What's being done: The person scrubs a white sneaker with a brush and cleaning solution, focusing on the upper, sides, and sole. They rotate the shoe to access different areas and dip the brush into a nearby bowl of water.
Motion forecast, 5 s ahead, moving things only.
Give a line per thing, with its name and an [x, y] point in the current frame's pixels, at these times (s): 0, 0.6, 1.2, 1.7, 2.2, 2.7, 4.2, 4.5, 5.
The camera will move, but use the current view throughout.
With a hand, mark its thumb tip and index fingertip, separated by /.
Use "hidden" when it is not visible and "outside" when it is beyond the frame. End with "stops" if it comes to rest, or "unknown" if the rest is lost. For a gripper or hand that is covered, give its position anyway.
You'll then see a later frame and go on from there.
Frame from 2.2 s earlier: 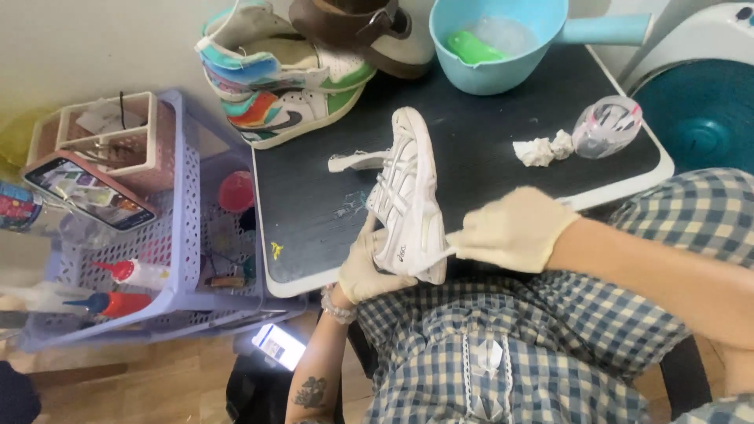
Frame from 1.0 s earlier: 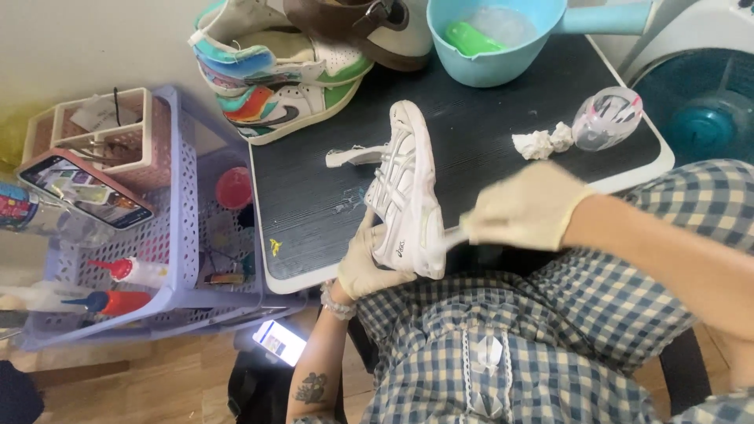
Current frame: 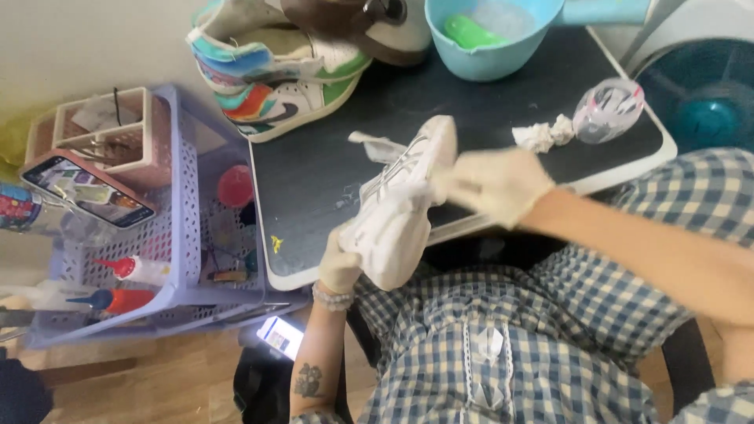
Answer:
white sneaker: [404, 200] [396, 186] [394, 187] [400, 189] [401, 191] [404, 193] [396, 170] [395, 169] [404, 177]
white toothbrush: [424, 188] [424, 165] [421, 188] [414, 203] [408, 247] [415, 222] [422, 175] [409, 207] [421, 193]
left hand: [364, 256]/[370, 222] [329, 215]/[360, 200] [325, 216]/[355, 198] [331, 213]/[362, 199] [332, 208]/[366, 198] [338, 207]/[372, 198] [353, 246]/[358, 197] [398, 235]/[350, 187] [409, 241]/[370, 195]
right hand: [436, 195]/[446, 185] [438, 174]/[444, 167] [435, 197]/[442, 192] [427, 216]/[434, 210] [429, 253]/[423, 244] [437, 216]/[432, 206] [439, 179]/[442, 177] [424, 213]/[428, 210] [439, 207]/[448, 202]

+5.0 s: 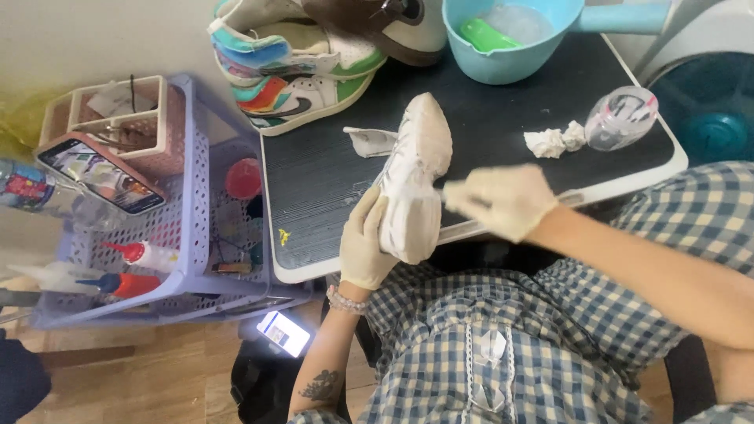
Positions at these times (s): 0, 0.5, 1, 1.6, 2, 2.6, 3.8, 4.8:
white sneaker: [415, 177] [415, 176] [410, 176] [402, 178] [393, 175] [390, 172] [385, 178] [378, 186]
white toothbrush: [431, 193] [429, 186] [436, 165] [440, 151] [433, 170] [436, 156] [417, 187] [510, 33]
left hand: [416, 241]/[380, 193] [416, 240]/[378, 194] [413, 241]/[372, 195] [414, 242]/[363, 199] [404, 239]/[353, 202] [401, 232]/[346, 196] [377, 227]/[359, 220] [314, 180]/[317, 192]
right hand: [449, 208]/[457, 204] [449, 192]/[447, 185] [451, 175]/[461, 168] [453, 164]/[465, 159] [448, 176]/[458, 171] [454, 164]/[462, 158] [427, 187]/[433, 185] [531, 47]/[529, 39]

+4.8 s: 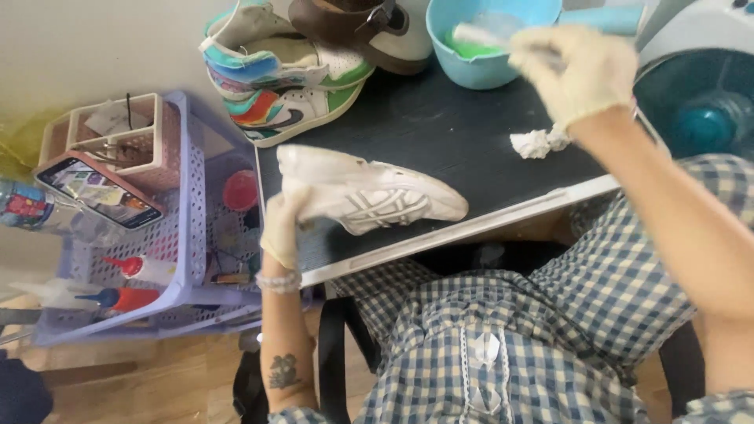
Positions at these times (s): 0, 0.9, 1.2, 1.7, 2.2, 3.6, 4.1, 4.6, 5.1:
white sneaker: [371, 192] [376, 180] [391, 171] [427, 180] [430, 194] [426, 200] [427, 202] [427, 206] [429, 208]
white toothbrush: [492, 40] [474, 6] [486, 56] [487, 147] [496, 178] [495, 191] [485, 206] [480, 204] [476, 207]
left hand: [308, 189]/[312, 201] [314, 157]/[314, 142] [375, 95]/[366, 77] [465, 96]/[446, 88] [481, 132]/[462, 90] [458, 133]/[469, 121] stops
right hand: [513, 53]/[511, 45] outside/[520, 15] [518, 45]/[501, 51] [510, 157]/[508, 140] [510, 191]/[511, 182] [523, 171]/[544, 170] [501, 223]/[515, 221] [500, 227]/[510, 217] [495, 229]/[500, 217]

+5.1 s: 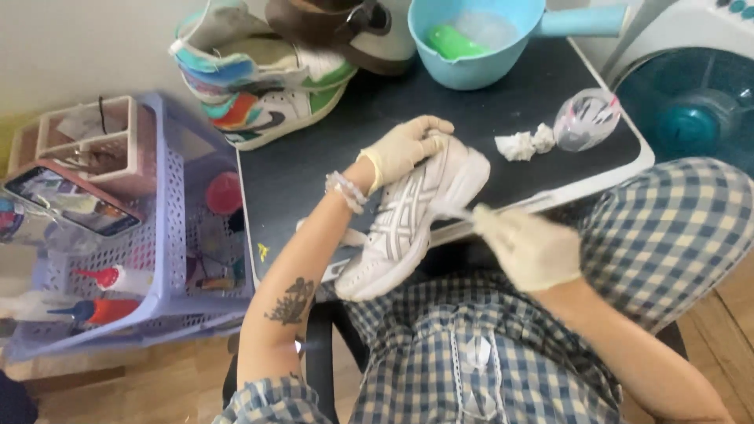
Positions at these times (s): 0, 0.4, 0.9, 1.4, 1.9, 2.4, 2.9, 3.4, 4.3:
white toothbrush: [459, 213] [463, 213] [435, 259] [440, 261] [453, 250] [456, 257] [456, 255] [451, 251] [434, 261]
left hand: [441, 142]/[449, 125] [441, 139]/[446, 124] [443, 140]/[446, 125] [421, 133]/[424, 118] [399, 129]/[404, 117] stops
right hand: [479, 236]/[484, 223] [476, 230]/[486, 220] [455, 273]/[451, 261] [463, 258]/[457, 247] [476, 257]/[482, 270] [473, 268]/[472, 255] [473, 264]/[474, 250] [463, 262]/[466, 258] [439, 252]/[430, 233]

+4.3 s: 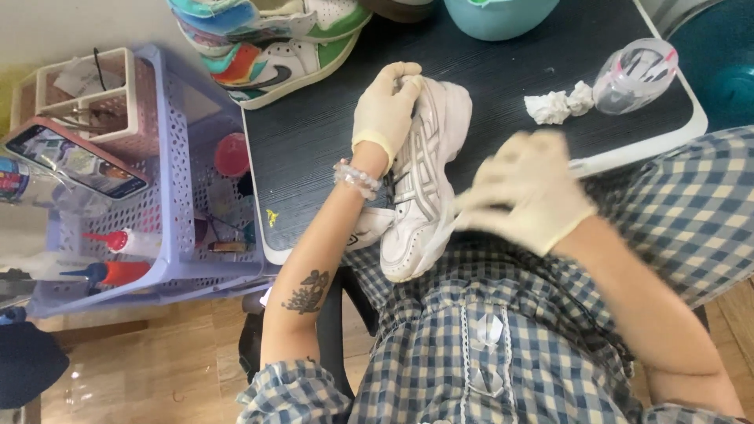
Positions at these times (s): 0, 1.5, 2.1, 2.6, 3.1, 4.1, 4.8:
white toothbrush: [445, 233] [454, 226] [446, 217] [438, 233] [432, 250] [435, 247] [457, 197]
left hand: [412, 81]/[420, 72] [411, 81]/[422, 73] [417, 81]/[426, 71] [415, 82]/[424, 72] [414, 80]/[424, 73] [414, 83]/[422, 75] [429, 80]/[429, 72]
right hand: [451, 225]/[443, 204] [469, 216]/[472, 196] [459, 209]/[464, 192] [438, 231]/[449, 223] [436, 249]/[443, 239] [431, 247]/[445, 242] [473, 188]/[489, 182]

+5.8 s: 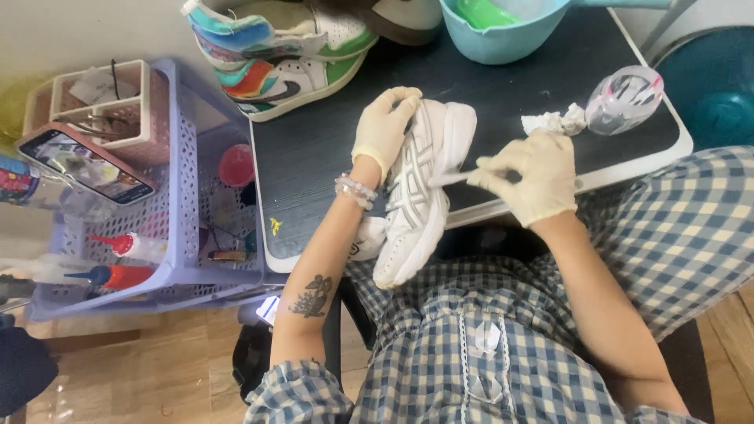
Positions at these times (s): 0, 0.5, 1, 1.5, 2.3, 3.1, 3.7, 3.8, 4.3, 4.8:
white toothbrush: [457, 178] [474, 140] [492, 110] [462, 171] [484, 136] [492, 130] [434, 193] [423, 210] [438, 215] [435, 233]
left hand: [414, 97]/[416, 90] [443, 104]/[439, 97] [452, 111]/[457, 98] [458, 108]/[461, 96] [457, 106]/[462, 92] [458, 104]/[462, 93] [444, 101]/[448, 91] [450, 104]/[452, 93] stops
right hand: [467, 178]/[486, 170] [486, 136]/[500, 121] [511, 102]/[520, 88] [464, 171]/[471, 172] [485, 130]/[492, 135] [502, 120]/[510, 121] [446, 179]/[447, 179] [434, 202]/[437, 201] [455, 201]/[458, 184] [447, 222]/[458, 219]

